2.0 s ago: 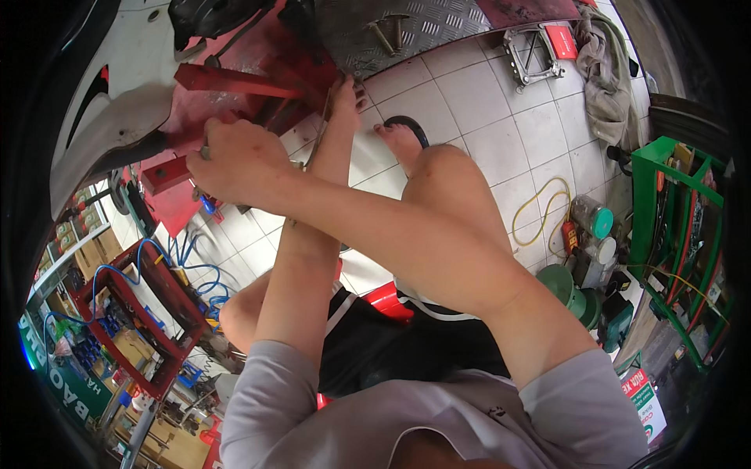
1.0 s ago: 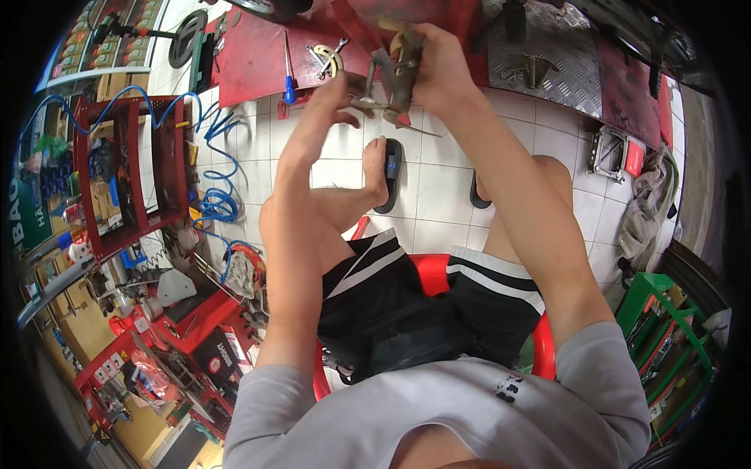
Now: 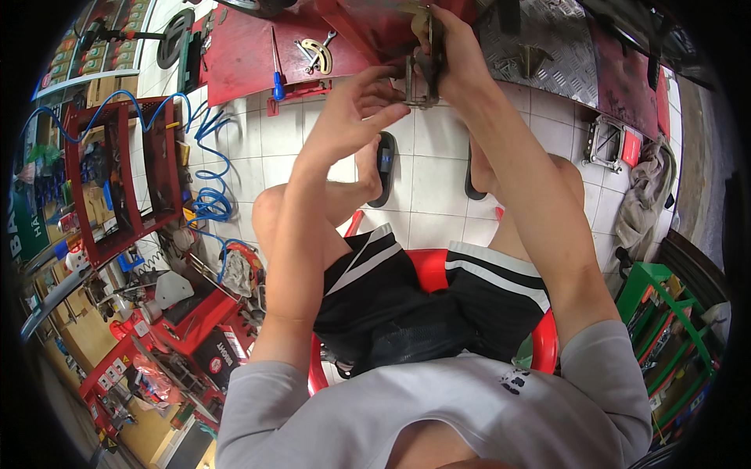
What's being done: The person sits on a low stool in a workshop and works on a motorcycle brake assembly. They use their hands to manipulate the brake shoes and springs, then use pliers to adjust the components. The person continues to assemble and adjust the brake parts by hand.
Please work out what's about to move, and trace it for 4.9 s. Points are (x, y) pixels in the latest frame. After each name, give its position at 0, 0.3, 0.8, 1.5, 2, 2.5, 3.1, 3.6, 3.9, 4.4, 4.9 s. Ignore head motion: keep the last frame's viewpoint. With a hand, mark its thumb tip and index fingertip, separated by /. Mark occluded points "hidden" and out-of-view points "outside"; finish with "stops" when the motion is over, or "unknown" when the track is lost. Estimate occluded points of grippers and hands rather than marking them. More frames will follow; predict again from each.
T-shaped metal adjusting bolt: (410, 82) (409, 86) (412, 91) (414, 92) (415, 92) (413, 94) (415, 93) (418, 94) (417, 110) (415, 113) (414, 117)
left hand: (398, 109)/(398, 73) (398, 116)/(400, 77) (394, 121)/(398, 79) (400, 122)/(405, 78) (385, 123)/(404, 78) (390, 124)/(406, 79) (408, 122)/(408, 80) (408, 110)/(409, 83) (413, 96)/(407, 92) (416, 99)/(412, 87) (415, 102)/(418, 89)
right hand: (433, 8)/(424, 24) (426, 10)/(422, 25) (426, 11)/(416, 27) (428, 13)/(418, 30) (430, 13)/(421, 28) (428, 13)/(422, 28) (428, 14)/(419, 24) (431, 13)/(418, 24) (421, 15)/(403, 25) (416, 18)/(397, 29) (413, 19)/(387, 26)

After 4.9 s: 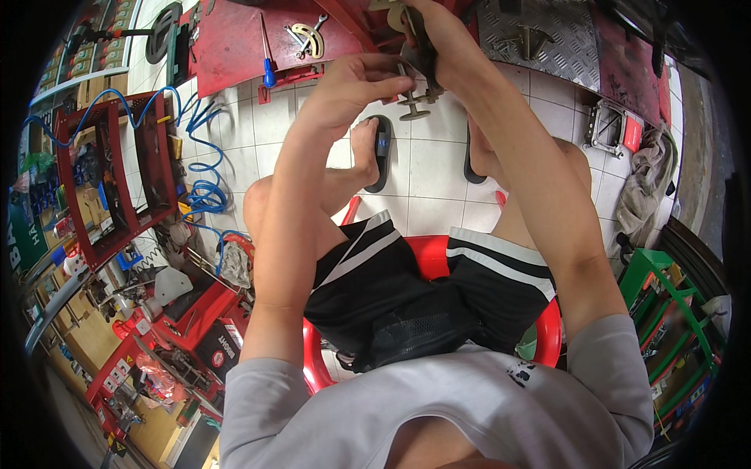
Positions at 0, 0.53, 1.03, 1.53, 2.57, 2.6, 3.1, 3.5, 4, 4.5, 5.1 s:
left hand: (411, 82)/(414, 69) (409, 81)/(405, 61) (407, 87)/(408, 60) (409, 85)/(404, 52) (403, 78)/(401, 47) (403, 77)/(401, 47) (408, 76)/(404, 61) (407, 84)/(398, 79) (409, 88)/(405, 75) stops

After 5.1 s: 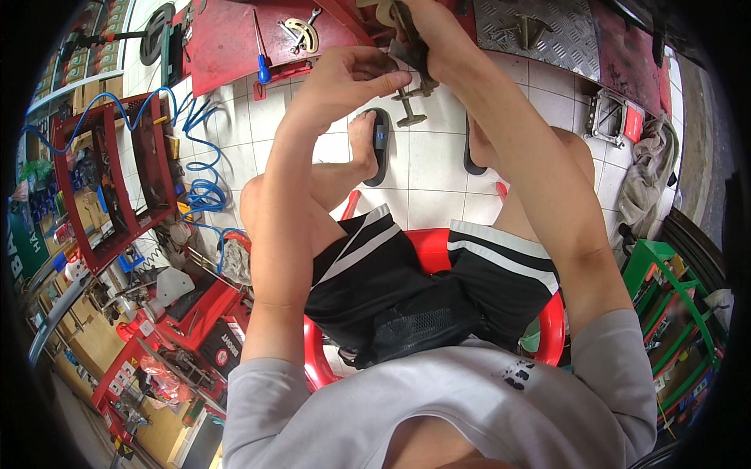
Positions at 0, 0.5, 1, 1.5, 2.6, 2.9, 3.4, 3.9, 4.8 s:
T-shaped metal adjusting bolt: (405, 102) (405, 103) (407, 105) (407, 107) (409, 111) (409, 112) (410, 113) stops
left hand: (401, 83)/(400, 68) (400, 81)/(402, 67) (403, 83)/(401, 72) (405, 85)/(401, 78) (403, 94)/(402, 81) (403, 89)/(404, 80) (403, 90)/(396, 84) (405, 87)/(398, 79) (400, 93)/(404, 82)

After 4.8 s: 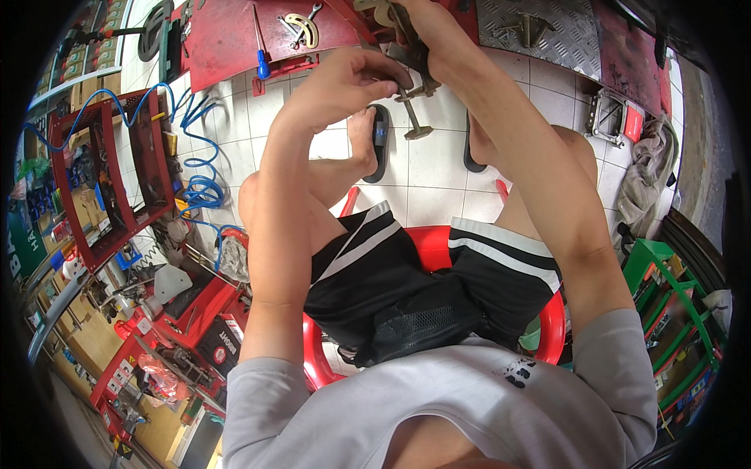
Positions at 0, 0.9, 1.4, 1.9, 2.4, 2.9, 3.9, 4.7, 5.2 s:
rusty metal brake bracket assembly: (407, 36) (439, 17) (450, 9) stops
T-shaped metal adjusting bolt: (411, 114) (399, 60) (399, 45) (403, 48) (401, 53) (400, 59) (397, 64) stops
left hand: (403, 89)/(406, 78) (415, 71)/(411, 68) (402, 49)/(398, 48) (405, 46)/(401, 46) (403, 42)/(403, 48) (404, 41)/(408, 48) (408, 47)/(396, 37) stops
right hand: outside/(365, 6) outside outside outside outside outside outside outside outside

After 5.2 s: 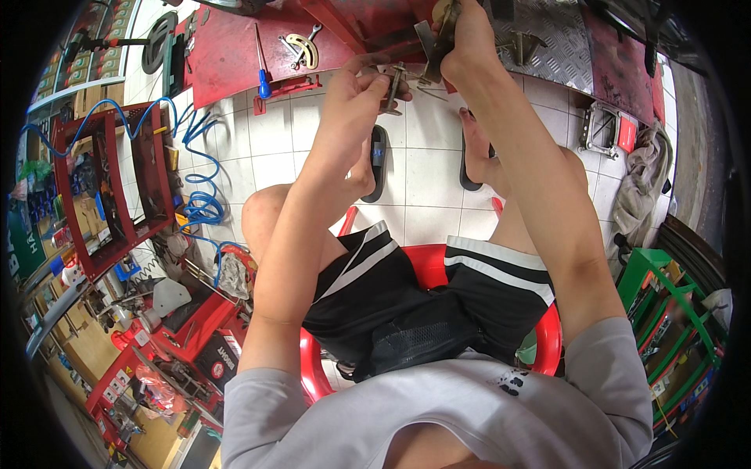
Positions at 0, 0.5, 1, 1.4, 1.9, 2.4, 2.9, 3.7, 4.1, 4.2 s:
left hand: (400, 76)/(392, 61) (399, 76)/(390, 59) (392, 72)/(392, 61) (397, 77)/(394, 62) (397, 77)/(391, 66) (399, 77)/(390, 68) (402, 81)/(400, 77) (406, 80)/(405, 78) (407, 82)/(400, 72) (406, 80)/(400, 71)

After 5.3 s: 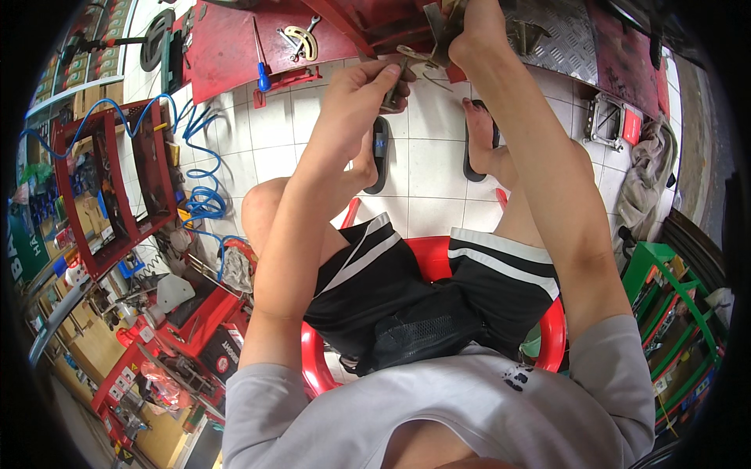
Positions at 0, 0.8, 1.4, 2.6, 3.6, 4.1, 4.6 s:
rusty metal brake bracket assembly: (446, 26) (391, 6) outside (410, 35) stops
T-shaped metal adjusting bolt: (397, 86) (493, 100) (497, 35) hidden (496, 37) stops
left hand: (398, 67)/(411, 76) (495, 109)/(498, 94) (503, 37)/(498, 34) (392, 38)/(393, 37) (381, 28)/(395, 22) (400, 42)/(410, 33) (415, 45)/(425, 31)
right hand: outside outside outside outside/(389, 11) (421, 17)/(407, 16) (417, 23)/(408, 23) (424, 21)/(416, 13)

